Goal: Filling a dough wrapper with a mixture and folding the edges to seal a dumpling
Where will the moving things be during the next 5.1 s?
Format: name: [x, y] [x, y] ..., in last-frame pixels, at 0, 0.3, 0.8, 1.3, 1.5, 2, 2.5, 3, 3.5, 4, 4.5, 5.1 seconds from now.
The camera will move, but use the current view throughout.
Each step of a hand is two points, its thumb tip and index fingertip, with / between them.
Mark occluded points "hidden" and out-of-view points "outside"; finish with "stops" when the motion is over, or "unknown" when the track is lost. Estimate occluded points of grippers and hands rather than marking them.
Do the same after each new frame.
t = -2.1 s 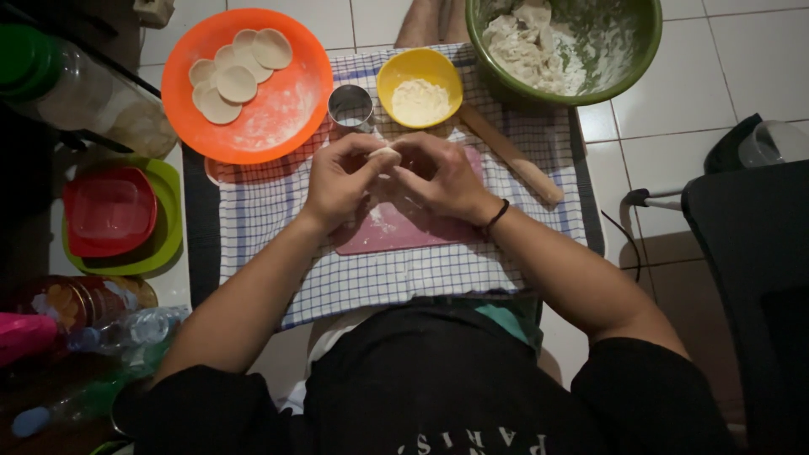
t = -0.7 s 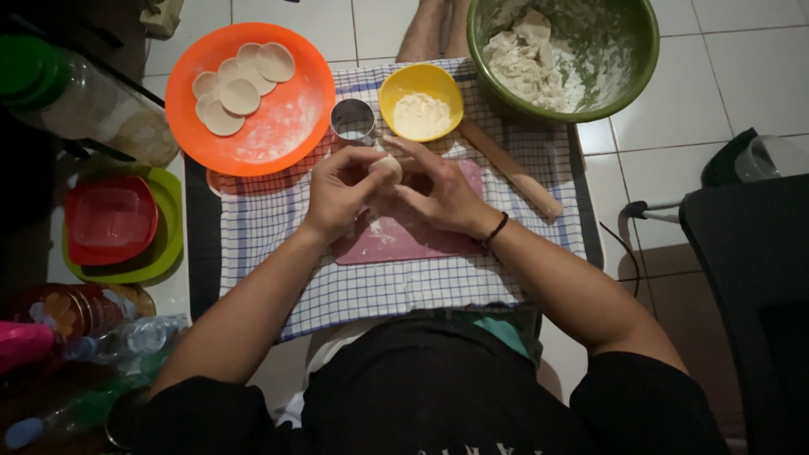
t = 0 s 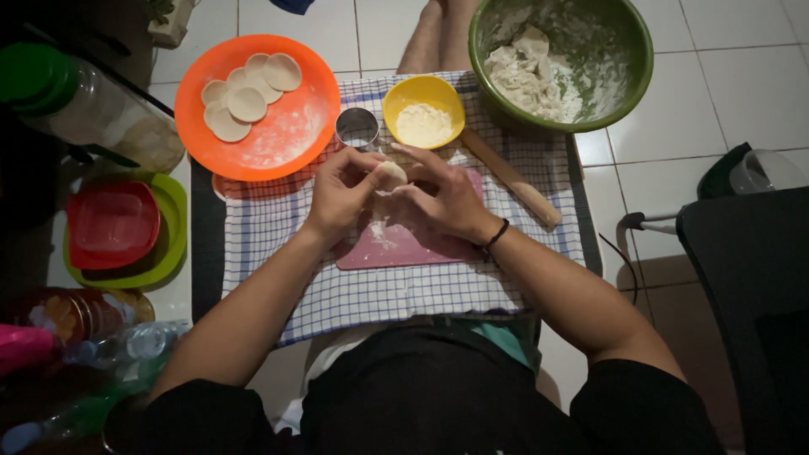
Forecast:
left hand: [389, 171]/[380, 168] [399, 179]/[390, 149] [404, 178]/[402, 165] [403, 177]/[397, 170] [403, 184]/[397, 162] [385, 164]/[383, 163] [388, 167]/[383, 162] [400, 180]/[395, 172] [402, 179]/[398, 174] [403, 183]/[394, 175] [411, 188]/[401, 182] [415, 188]/[410, 177]
right hand: [398, 192]/[392, 148] [393, 186]/[390, 148] [398, 183]/[397, 138] [397, 189]/[393, 144] [391, 188]/[390, 140] [392, 191]/[389, 155] [399, 184]/[404, 176] [398, 194]/[397, 189] [398, 194]/[403, 193] [396, 196]/[405, 197] [397, 200]/[401, 199] [398, 203]/[417, 206]

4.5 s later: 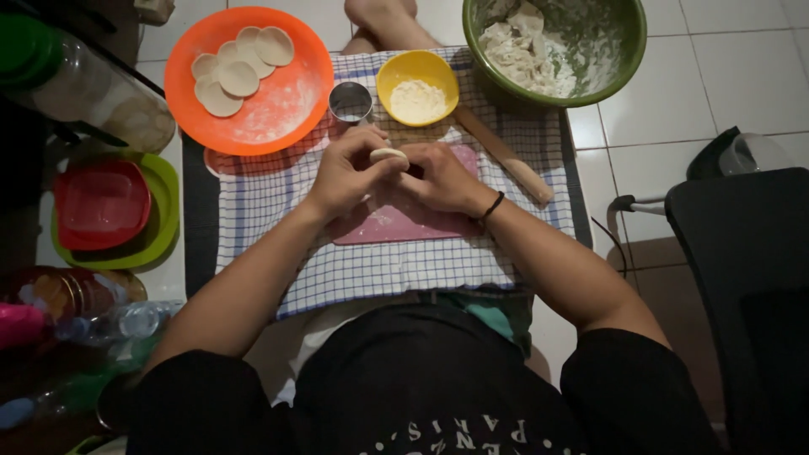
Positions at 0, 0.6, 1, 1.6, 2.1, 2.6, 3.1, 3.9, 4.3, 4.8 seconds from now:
small dough disc: [388, 155] [393, 158] [393, 159] [389, 154] [401, 157] [399, 140] [396, 136] [397, 131] [389, 137] [392, 146]
left hand: [405, 166]/[394, 160] [409, 166]/[404, 155] [407, 165]/[400, 154] [400, 158]/[396, 153] [398, 153]/[400, 147] [406, 149]/[400, 139] [402, 139]/[398, 129] [398, 132]/[394, 122] [398, 135]/[386, 143] [400, 146]/[395, 144]
right hand: [391, 178]/[395, 177] [392, 181]/[411, 185] [392, 182]/[409, 185] [394, 173]/[407, 181] [395, 175]/[413, 182] [402, 156]/[413, 163] [395, 149]/[400, 149] [393, 137]/[408, 151] [387, 155]/[399, 157] [395, 169]/[410, 170]

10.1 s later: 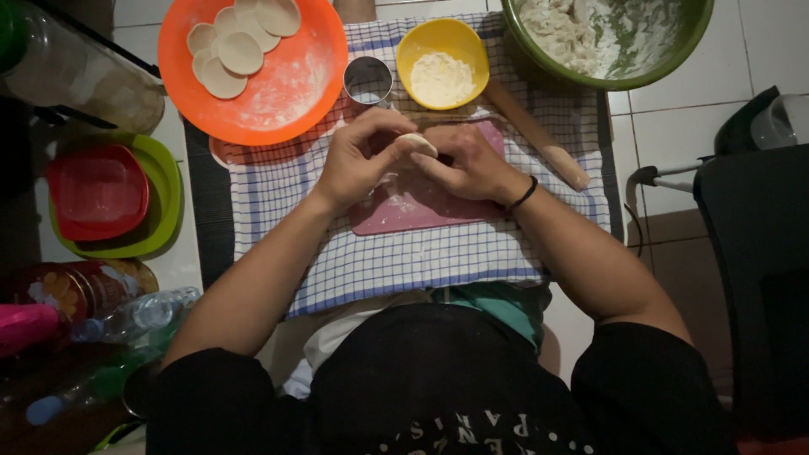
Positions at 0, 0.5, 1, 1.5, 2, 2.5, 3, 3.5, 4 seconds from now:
left hand: [417, 147]/[414, 131] [416, 145]/[415, 139] [415, 144]/[411, 140] [418, 151]/[412, 150] [413, 143]/[415, 148] [422, 161]/[420, 144] [416, 153]/[413, 143] [414, 137]/[411, 132] [413, 139]/[410, 147]
right hand: [415, 155]/[434, 171] [413, 165]/[432, 169] [414, 159]/[431, 168] [411, 173]/[426, 173] [415, 162]/[432, 172] [414, 172]/[431, 179] [417, 161]/[431, 172] [404, 166]/[421, 166] [423, 141]/[441, 162]

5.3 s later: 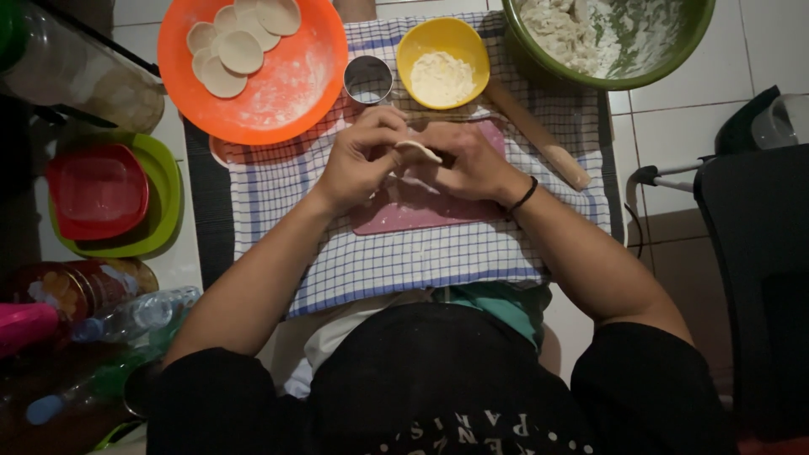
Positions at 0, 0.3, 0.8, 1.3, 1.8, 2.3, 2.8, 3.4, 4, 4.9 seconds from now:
left hand: [418, 151]/[416, 150] [416, 149]/[414, 143] [413, 145]/[409, 143] [418, 154]/[413, 147] [409, 143]/[409, 146] [422, 158]/[416, 155] [414, 150]/[411, 145] [406, 138]/[410, 136] [415, 157]/[414, 145] [419, 166]/[413, 156]
right hand: [413, 163]/[415, 162] [417, 160]/[434, 173] [414, 160]/[428, 170] [411, 172]/[432, 177] [416, 159]/[434, 175] [414, 169]/[429, 175] [415, 158]/[429, 173] [419, 154]/[428, 164] [414, 160]/[430, 174] [414, 167]/[430, 180]

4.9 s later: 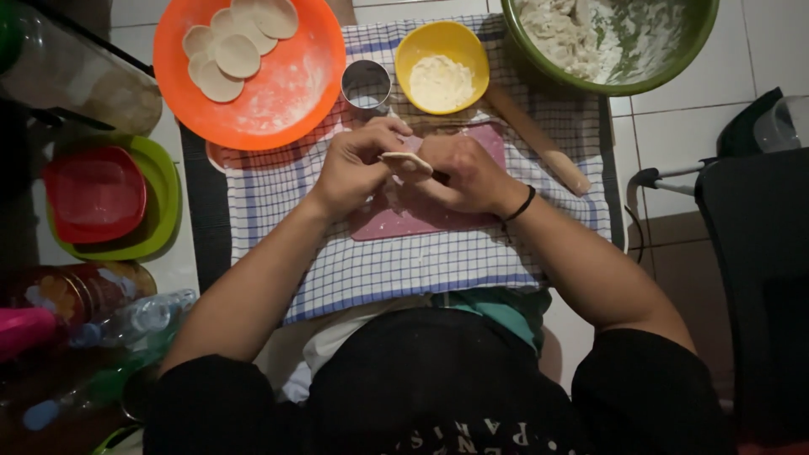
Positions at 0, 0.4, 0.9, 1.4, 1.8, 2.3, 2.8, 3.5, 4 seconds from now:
small dough disc: [406, 163] [406, 146] [405, 155] [402, 161] [406, 157] stops
left hand: [416, 171]/[410, 161] [411, 149]/[409, 139] [411, 157]/[405, 154] [414, 163]/[406, 151] [417, 165]/[415, 148] [406, 143]/[405, 146] [411, 153]/[408, 151] [411, 147]/[407, 147] [415, 163]/[409, 152]

